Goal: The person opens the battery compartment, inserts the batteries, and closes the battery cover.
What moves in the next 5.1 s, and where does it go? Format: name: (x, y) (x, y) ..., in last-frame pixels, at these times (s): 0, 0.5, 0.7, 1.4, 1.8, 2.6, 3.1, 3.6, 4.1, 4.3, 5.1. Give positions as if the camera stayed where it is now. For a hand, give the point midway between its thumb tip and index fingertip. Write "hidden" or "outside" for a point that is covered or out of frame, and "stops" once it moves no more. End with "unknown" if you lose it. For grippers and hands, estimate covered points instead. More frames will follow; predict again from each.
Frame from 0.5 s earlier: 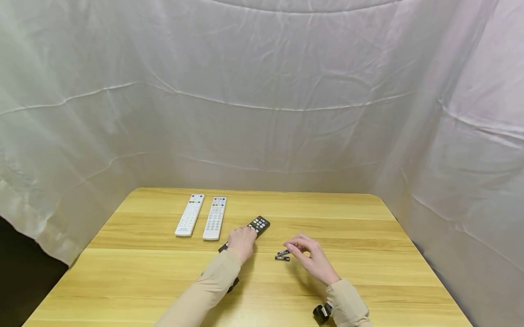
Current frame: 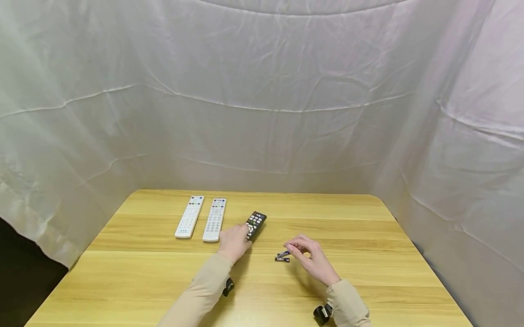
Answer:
black remote control: (249, 232) (242, 234) (242, 234) (244, 235) (246, 238) (249, 243) (250, 246) stops
left hand: (250, 239) (248, 231) (246, 229) (246, 232) (248, 235) (248, 241) (249, 243) (251, 242) stops
right hand: (288, 247) (287, 247) (287, 247) (288, 247) (288, 247) (287, 248) (284, 250) (276, 252) (265, 253) (262, 254) (258, 256)

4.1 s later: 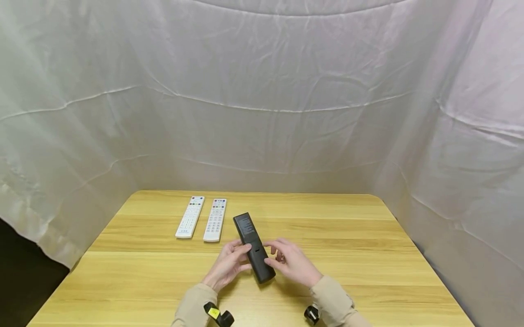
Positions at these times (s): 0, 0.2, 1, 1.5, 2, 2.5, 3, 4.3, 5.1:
black battery cover: (261, 263) (261, 263) (262, 260) (262, 259) (263, 260) (263, 259) (263, 259) (280, 254) (299, 250)
right hand: (265, 253) (263, 254) (258, 256) (258, 256) (259, 258) (259, 258) (261, 258) (279, 253) (297, 249)

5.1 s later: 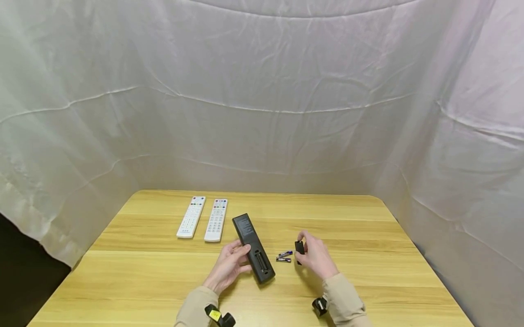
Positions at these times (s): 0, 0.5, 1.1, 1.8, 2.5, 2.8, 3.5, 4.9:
black battery cover: (300, 250) (309, 247) stops
right hand: (298, 249) (309, 246) (313, 244) (290, 257) (284, 263) stops

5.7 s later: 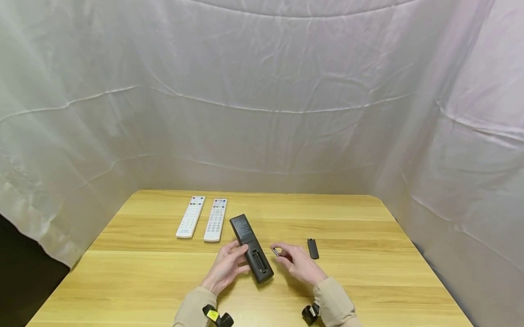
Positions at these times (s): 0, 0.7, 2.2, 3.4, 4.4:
small blue and silver battery: (276, 253) (268, 260) (263, 261) stops
right hand: (274, 253) (268, 263) (266, 267) stops

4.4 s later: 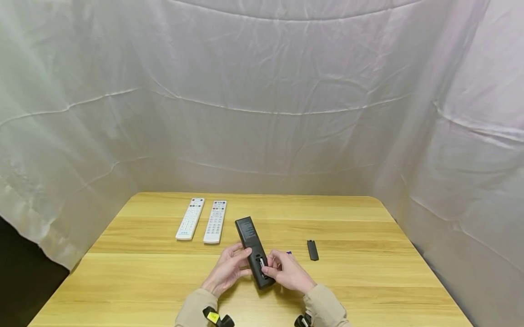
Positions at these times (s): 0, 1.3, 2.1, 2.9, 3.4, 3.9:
right hand: (267, 269) (284, 252) (285, 257) (286, 255) (285, 253) (283, 245)

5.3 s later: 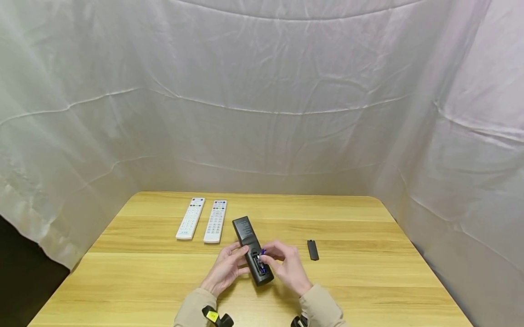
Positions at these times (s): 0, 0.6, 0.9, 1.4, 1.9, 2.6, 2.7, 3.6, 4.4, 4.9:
right hand: (262, 253) (257, 256) (257, 259) (257, 261) (258, 261) (256, 264) (255, 265) (302, 237) (319, 243) (316, 246)

